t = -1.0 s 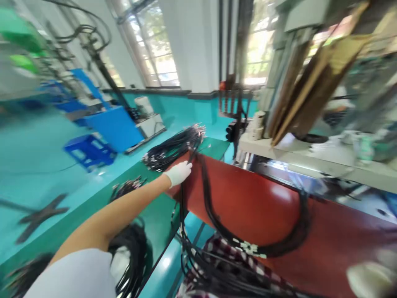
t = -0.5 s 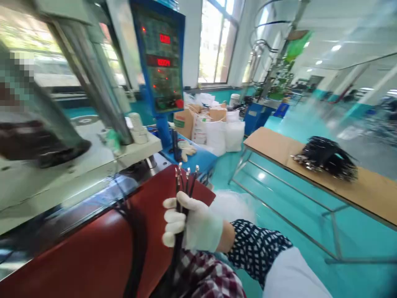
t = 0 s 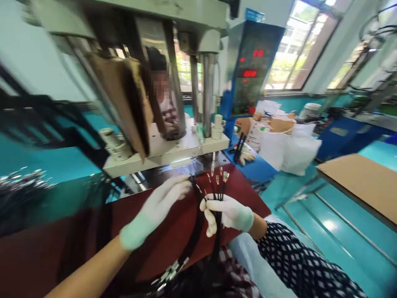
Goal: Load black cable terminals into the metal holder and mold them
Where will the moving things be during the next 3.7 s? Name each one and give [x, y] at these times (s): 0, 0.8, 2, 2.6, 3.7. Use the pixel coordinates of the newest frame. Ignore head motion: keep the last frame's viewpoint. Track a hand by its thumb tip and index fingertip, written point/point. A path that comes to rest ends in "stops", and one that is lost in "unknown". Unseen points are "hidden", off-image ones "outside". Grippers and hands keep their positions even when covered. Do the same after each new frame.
bunch of black cables with metal terminals: [216, 240] [210, 243] [193, 273] [191, 272] [193, 270]
left hand: [183, 179]/[191, 173] [181, 181]/[178, 181] [174, 187]/[177, 198] [173, 187]/[174, 201] [172, 189]/[174, 203]
right hand: [208, 202]/[203, 209] [192, 194]/[191, 198] [173, 225]/[178, 231] [177, 206]/[178, 209] [190, 221]/[187, 215]

